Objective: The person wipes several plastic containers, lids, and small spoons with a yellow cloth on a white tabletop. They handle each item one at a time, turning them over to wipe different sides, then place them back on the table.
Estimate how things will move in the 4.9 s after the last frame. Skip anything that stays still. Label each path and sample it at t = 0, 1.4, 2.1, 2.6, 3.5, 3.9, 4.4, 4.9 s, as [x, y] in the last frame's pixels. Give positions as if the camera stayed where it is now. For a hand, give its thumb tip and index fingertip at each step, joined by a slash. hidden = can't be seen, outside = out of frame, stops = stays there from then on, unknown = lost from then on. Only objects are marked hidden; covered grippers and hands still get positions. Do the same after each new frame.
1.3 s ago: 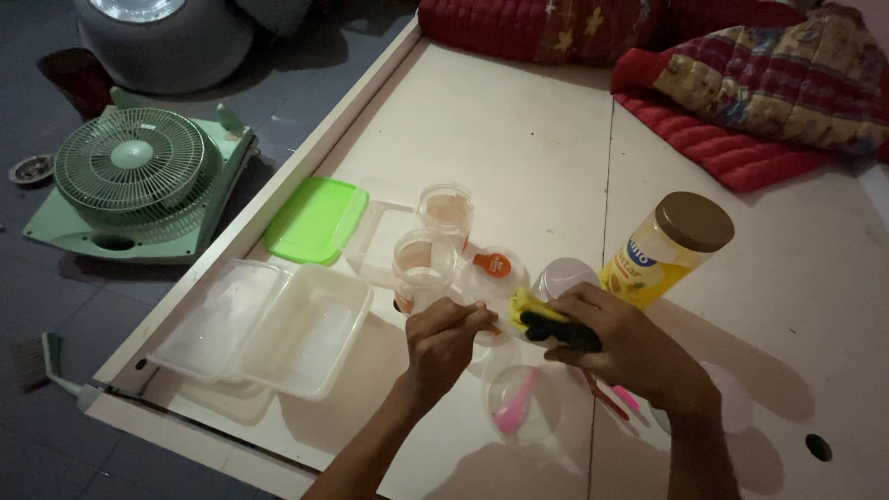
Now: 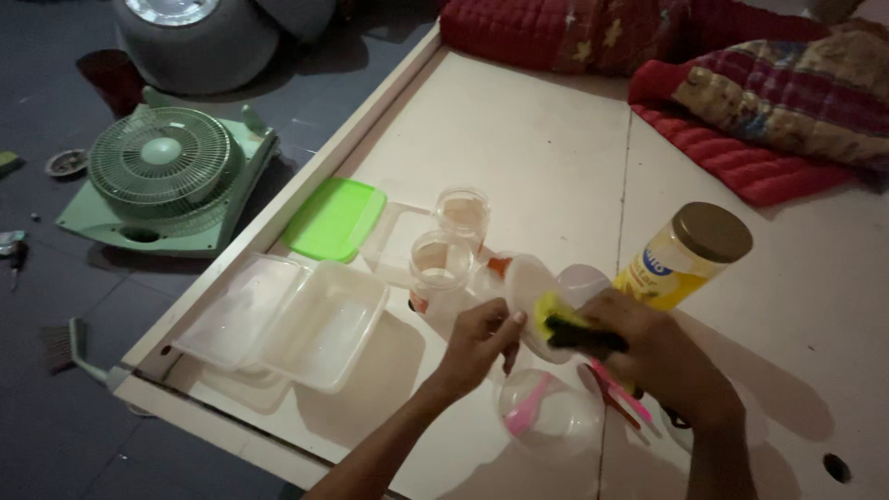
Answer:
yellow cloth with black trim: [572, 329] [570, 328] [576, 323] [577, 317] [575, 348] [574, 326] [549, 334] [560, 308]
round translucent plastic lid: [538, 308] [540, 320] [537, 324] [535, 325] [533, 327] [536, 328] [527, 320] [532, 328]
left hand: [518, 316]/[513, 335] [496, 306]/[501, 330] [494, 308]/[497, 331] [490, 306]/[494, 330] [494, 309]/[494, 332] [494, 311]/[500, 332] [479, 311]/[501, 317] [488, 317]/[499, 328]
right hand: [589, 352]/[581, 311] [566, 349]/[567, 305] [569, 338]/[584, 294] [569, 337]/[584, 296] [563, 360]/[560, 298] [565, 346]/[568, 286] [556, 351]/[548, 302] [565, 340]/[560, 296]

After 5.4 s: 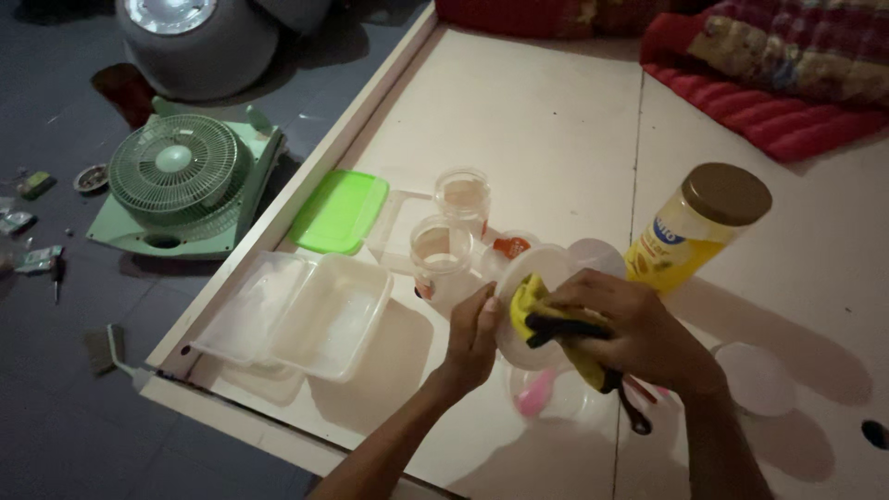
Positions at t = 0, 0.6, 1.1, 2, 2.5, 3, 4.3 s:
yellow cloth with black trim: [556, 324] [549, 302] [585, 290] [661, 250] [594, 280] [611, 258] [628, 282]
round translucent plastic lid: [538, 307] [538, 305] [548, 308] [601, 257] [558, 264] [574, 257] [581, 260]
left hand: [492, 298]/[504, 307] [492, 300]/[510, 301] [501, 304]/[520, 308] [580, 214]/[554, 251] [556, 225]/[529, 253] [558, 218]/[534, 246] [571, 235]/[538, 260]
right hand: [568, 340]/[545, 296] [561, 326]/[540, 281] [588, 314]/[588, 266] [648, 283]/[698, 222] [601, 319]/[604, 262] [606, 302]/[622, 249] [616, 315]/[632, 258]

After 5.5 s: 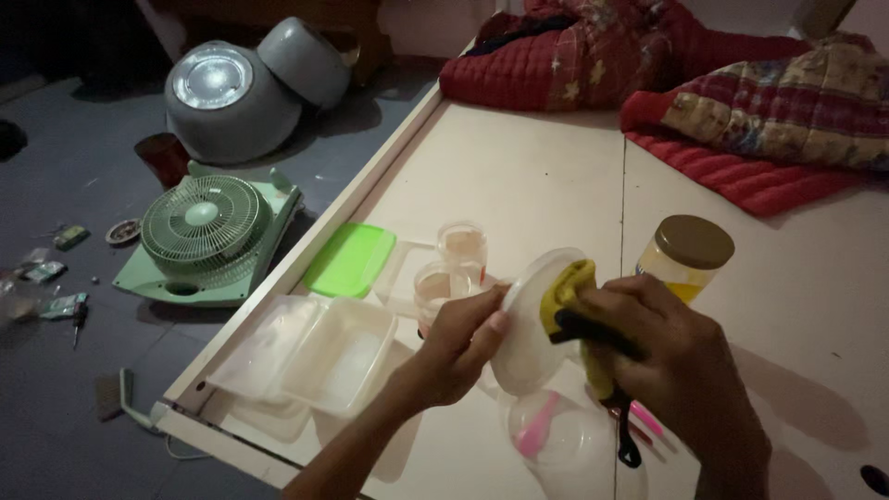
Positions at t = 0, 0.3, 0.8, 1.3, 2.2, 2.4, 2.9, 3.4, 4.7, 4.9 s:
yellow cloth with black trim: [581, 317] [567, 365] [594, 396] [601, 404] [615, 408] [624, 412] [633, 421] [631, 442] [618, 412] [605, 423]
round translucent plastic lid: [539, 321] [560, 353] [574, 398] [582, 412] [596, 409] [598, 407] [594, 409] [598, 421] [593, 429] [592, 430]
left hand: [498, 317]/[522, 302] [517, 363]/[513, 335] [529, 389]/[544, 398] [543, 406]/[542, 420] [547, 411]/[554, 428] [548, 410]/[553, 430] [547, 411]/[553, 432] [548, 414]/[561, 433] [545, 413]/[550, 438] [543, 414]/[553, 440]
right hand: [588, 352]/[585, 297] [575, 398]/[566, 356] [607, 421]/[594, 404] [614, 443]/[602, 417] [621, 449]/[600, 418] [624, 446]/[608, 411] [621, 443]/[621, 396] [636, 442]/[623, 400] [624, 443]/[609, 420] [620, 457]/[604, 442]

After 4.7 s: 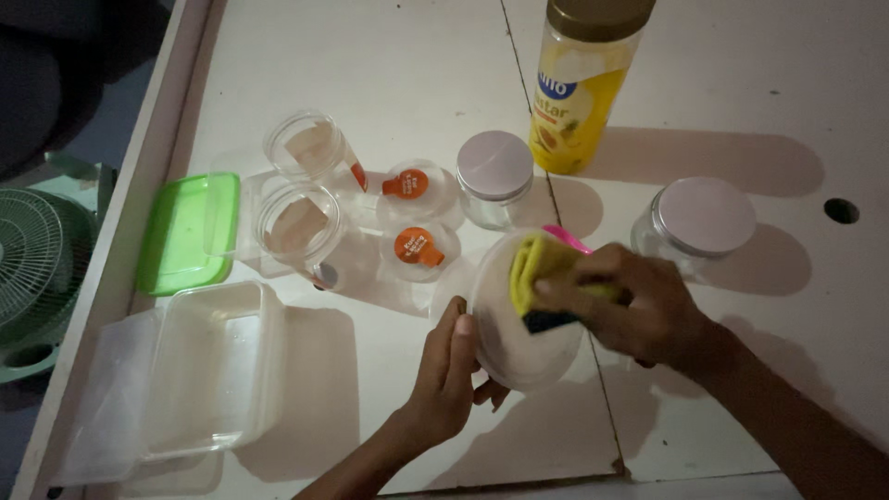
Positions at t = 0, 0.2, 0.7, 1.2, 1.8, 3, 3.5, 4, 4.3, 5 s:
yellow cloth with black trim: [547, 281] [536, 299] [533, 314] [529, 299] [588, 232] [555, 278] [540, 286] [534, 287] [557, 285] [579, 252]
round translucent plastic lid: [526, 310] [525, 312] [528, 314] [527, 297] [526, 284] [549, 289] [543, 277] [552, 278] [503, 253] [508, 261]
left hand: [467, 317]/[484, 339] [465, 319]/[488, 341] [469, 321]/[487, 345] [475, 336]/[487, 352] [488, 347]/[492, 333] [476, 312]/[498, 330] [476, 309]/[489, 329] [485, 317]/[494, 333] [438, 285]/[465, 305] [448, 297]/[464, 321]
right hand: [564, 310]/[538, 295] [563, 329]/[539, 323] [556, 339]/[532, 332] [546, 331]/[529, 317] [580, 266]/[588, 230] [569, 303]/[553, 294] [565, 323]/[542, 309] [556, 328]/[528, 313] [568, 317]/[546, 296] [586, 288]/[564, 259]

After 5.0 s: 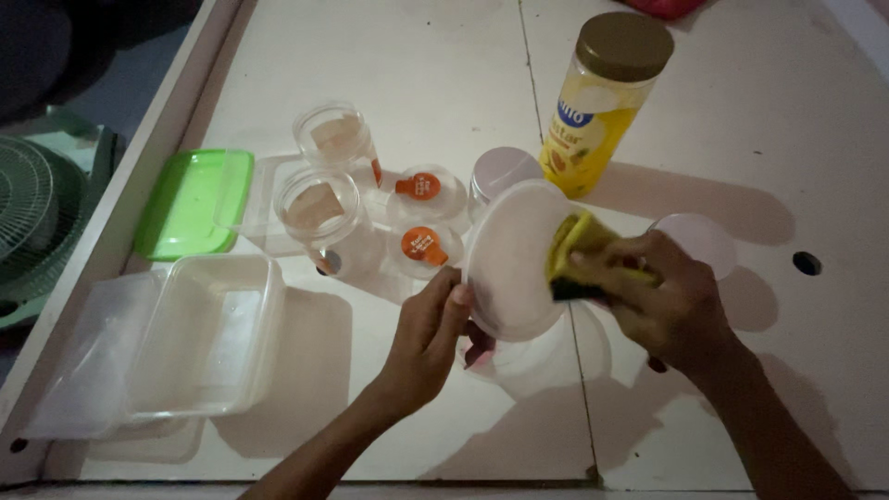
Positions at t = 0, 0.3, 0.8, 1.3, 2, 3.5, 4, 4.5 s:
yellow cloth with black trim: [586, 260] [540, 326] [546, 304] [562, 271] [582, 252] [532, 306] [559, 269] [544, 277]
round translucent plastic lid: [521, 260] [534, 272] [513, 251] [527, 276] [538, 297] [504, 252] [483, 242] [388, 317]
left hand: [461, 288]/[471, 313] [474, 293]/[473, 322] [461, 288]/[470, 300] [481, 294]/[468, 318] [498, 315]/[483, 334] [461, 295]/[469, 306] [486, 315]/[463, 312] [417, 406]/[385, 409]
right hand: [588, 295]/[573, 264] [568, 346]/[539, 341] [576, 325]/[560, 316] [569, 305]/[562, 288] [582, 284]/[579, 268] [550, 333]/[529, 320] [565, 296]/[560, 261] [556, 308]/[544, 271]

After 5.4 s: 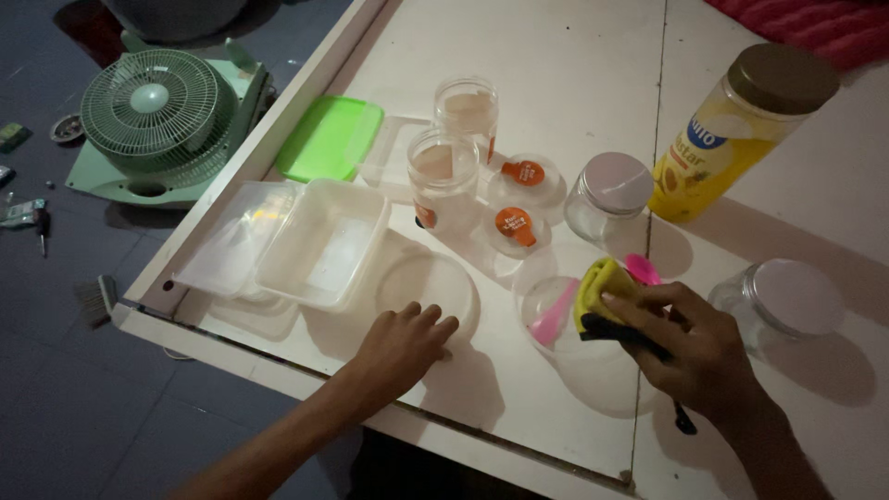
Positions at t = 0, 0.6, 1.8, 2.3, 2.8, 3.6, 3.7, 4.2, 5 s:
yellow cloth with black trim: [611, 303] [578, 425] [677, 406] [710, 335] [673, 333] [660, 330] [655, 329] [675, 317] [705, 289]
small light pink plastic spoon: [553, 315] [553, 315] [577, 311] [603, 290] [611, 302] [596, 278] [600, 284] [629, 251] [622, 267]
left hand: [444, 361]/[445, 332] [467, 358]/[458, 332] [574, 300]/[555, 288] [589, 297]/[574, 293] [590, 311]/[584, 297] [584, 305]/[578, 293] [585, 302]/[564, 305] [578, 296]/[578, 309] [572, 295]/[583, 319]
right hand: [623, 342]/[609, 297] [598, 450]/[564, 418] [667, 386]/[630, 342] [736, 299]/[700, 273] [697, 284]/[656, 268] [693, 282]/[667, 268] [692, 282]/[665, 270] [680, 302]/[713, 282] [681, 297]/[741, 267]

